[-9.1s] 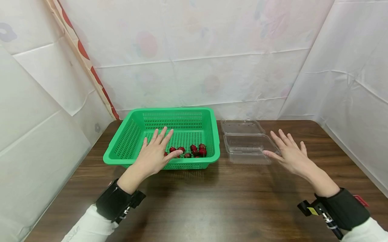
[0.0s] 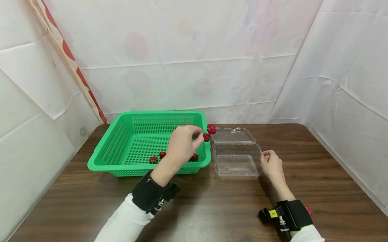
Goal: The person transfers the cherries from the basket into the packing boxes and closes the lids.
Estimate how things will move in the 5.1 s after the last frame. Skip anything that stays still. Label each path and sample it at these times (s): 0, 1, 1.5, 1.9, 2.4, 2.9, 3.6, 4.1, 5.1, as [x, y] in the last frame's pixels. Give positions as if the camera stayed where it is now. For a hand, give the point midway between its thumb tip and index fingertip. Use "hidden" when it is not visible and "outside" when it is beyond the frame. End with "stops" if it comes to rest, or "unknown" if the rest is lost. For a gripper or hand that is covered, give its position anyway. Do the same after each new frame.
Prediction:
pair of red cherries: hidden [231, 152] [237, 159] [235, 164] [236, 169] hidden hidden [227, 170] [227, 170]

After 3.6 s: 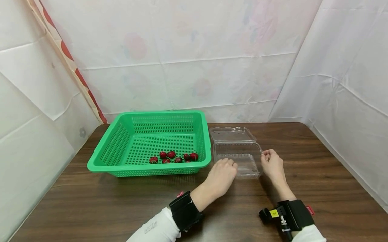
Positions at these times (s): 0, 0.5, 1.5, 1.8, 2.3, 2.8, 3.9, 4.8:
pair of red cherries: [193, 157] [193, 157] hidden hidden hidden hidden [195, 153] [196, 142]
left hand: [227, 170] [224, 164] [197, 144] [194, 146] [194, 150] [193, 154] [187, 148] [189, 138]

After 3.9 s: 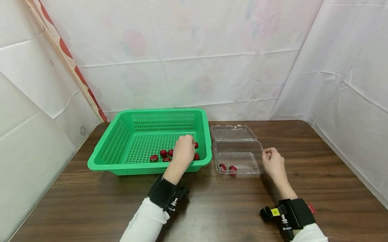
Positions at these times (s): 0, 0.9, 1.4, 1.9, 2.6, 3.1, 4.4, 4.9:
pair of red cherries: [196, 151] [197, 140] [204, 138] [216, 142] [229, 149] [237, 153] [240, 164] [239, 164]
left hand: [187, 147] [190, 137] [197, 137] [210, 141] [225, 148] [232, 152] [234, 159] [231, 161]

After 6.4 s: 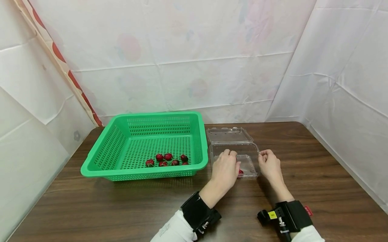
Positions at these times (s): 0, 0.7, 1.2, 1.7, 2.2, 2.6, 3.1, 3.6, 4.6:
left hand: [233, 160] [225, 150] [207, 148] [188, 146] [177, 148] [176, 153] [177, 162] [175, 165] [175, 165]

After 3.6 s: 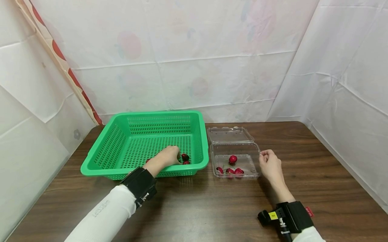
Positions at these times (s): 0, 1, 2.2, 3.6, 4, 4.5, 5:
pair of dark red cherries: [184, 158] [184, 158] [184, 157] [185, 146] [194, 145] [211, 149] [222, 154]
left hand: [175, 164] [176, 165] [176, 156] [183, 140] [191, 141] [209, 146] [221, 153]

